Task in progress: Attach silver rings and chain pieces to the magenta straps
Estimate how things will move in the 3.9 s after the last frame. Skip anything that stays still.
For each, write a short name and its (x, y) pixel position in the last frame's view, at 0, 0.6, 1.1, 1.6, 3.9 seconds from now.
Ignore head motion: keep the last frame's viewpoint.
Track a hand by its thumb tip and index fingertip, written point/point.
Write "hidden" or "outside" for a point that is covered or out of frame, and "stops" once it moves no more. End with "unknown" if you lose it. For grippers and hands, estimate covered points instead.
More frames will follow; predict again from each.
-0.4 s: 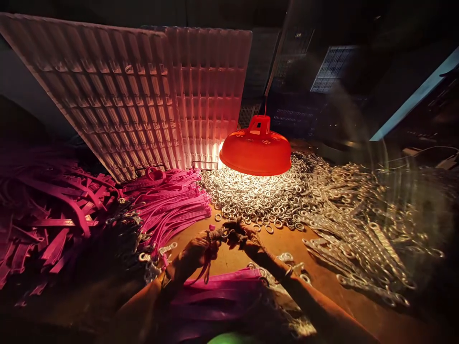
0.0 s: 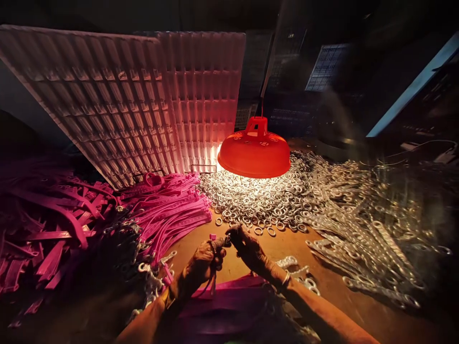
magenta strap with clasp: (213, 263) (217, 251) (212, 255) (214, 240) hidden
silver ring: (227, 240) (229, 243) (228, 240) (223, 229) hidden
left hand: (222, 240)/(227, 242) (234, 243)/(232, 249) (229, 244)/(222, 249) (223, 239)/(223, 245) (245, 325)/outside
right hand: (233, 233)/(229, 235) (243, 249)/(237, 248) (235, 247)/(232, 242) (230, 226)/(230, 229) (240, 343)/(239, 335)

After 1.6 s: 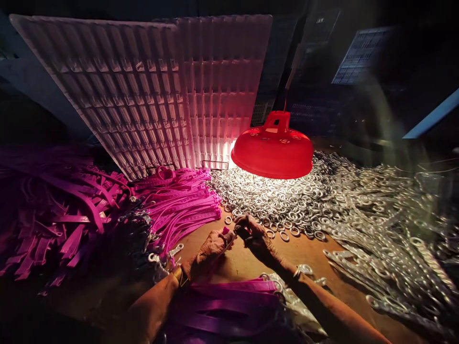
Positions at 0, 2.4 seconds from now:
left hand: (233, 239)/(232, 245) (255, 334)/outside
right hand: (241, 227)/(241, 230) outside/(246, 341)

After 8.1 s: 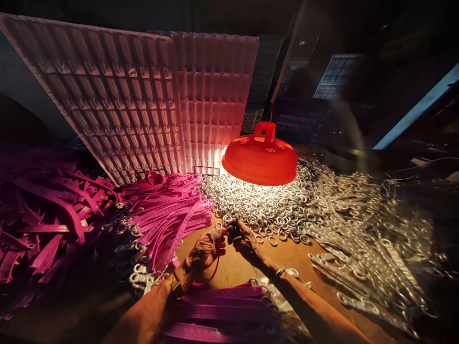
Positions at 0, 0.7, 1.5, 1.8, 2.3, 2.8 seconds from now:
magenta strap with clasp: (217, 260) (181, 272) hidden hidden hidden hidden
left hand: (222, 229)/(223, 234) (229, 238)/(227, 243) (242, 337)/outside outside (247, 333)/outside (244, 337)/outside
right hand: (231, 225)/(233, 233) (228, 229)/(232, 235) outside/(239, 343) outside/(234, 343) outside outside

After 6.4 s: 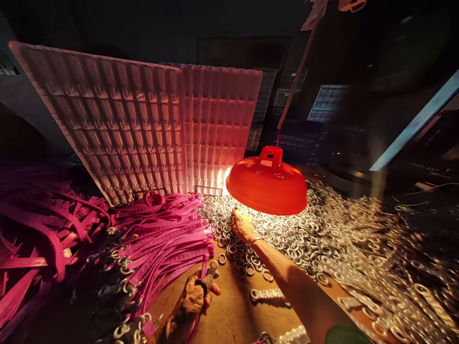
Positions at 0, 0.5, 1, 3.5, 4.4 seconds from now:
magenta strap with clasp: hidden hidden (226, 294) (205, 340) hidden
silver ring: hidden (241, 238) (235, 285) hidden hidden
right hand: (236, 224)/(231, 215) (243, 248)/(239, 241) (241, 293)/(233, 275) (223, 267)/(226, 272) outside

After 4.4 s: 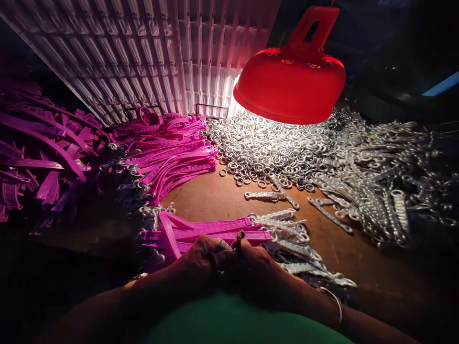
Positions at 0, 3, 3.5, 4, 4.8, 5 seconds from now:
magenta strap with clasp: hidden hidden (213, 182) (214, 198) (214, 191) (217, 188)
silver ring: hidden hidden (255, 139) (231, 175) (230, 182) (229, 186)
right hand: (231, 264)/(232, 260) (251, 138)/(253, 139) (253, 145)/(248, 138) (248, 186)/(233, 177) (238, 181)/(232, 178) (236, 185)/(235, 186)

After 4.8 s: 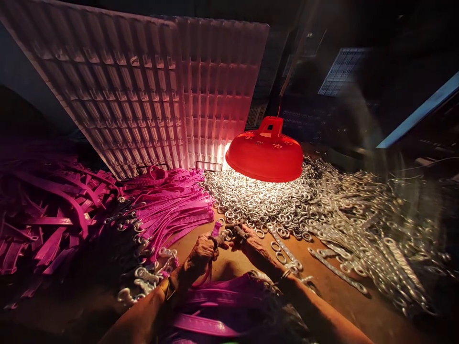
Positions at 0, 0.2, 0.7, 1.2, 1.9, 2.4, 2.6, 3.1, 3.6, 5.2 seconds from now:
magenta strap with clasp: (213, 247) (216, 242) (212, 247) (223, 241) (208, 256) (211, 240) (212, 245) (214, 261) (214, 270) (243, 339)
silver ring: (228, 234) (227, 239) (223, 236) (233, 241) (224, 234) (219, 222) (218, 220) (225, 224) hidden hidden
silver chain piece: hidden hidden hidden hidden hidden (227, 229) (247, 229) (232, 227) (230, 234) outside
left hand: (227, 238)/(229, 243) (229, 237)/(231, 243) (226, 238)/(226, 239) (234, 245)/(232, 249) (226, 232)/(224, 238) (220, 225)/(222, 229) (218, 224)/(220, 229) (224, 228)/(223, 237) (231, 239)/(227, 244) (249, 327)/outside
right hand: (235, 234)/(230, 230) (234, 238)/(234, 239) (236, 239)/(235, 234) (232, 241)/(234, 245) (234, 243)/(231, 237) (235, 204)/(236, 207) (240, 204)/(243, 207) (231, 224)/(234, 229) (230, 229)/(233, 234) outside

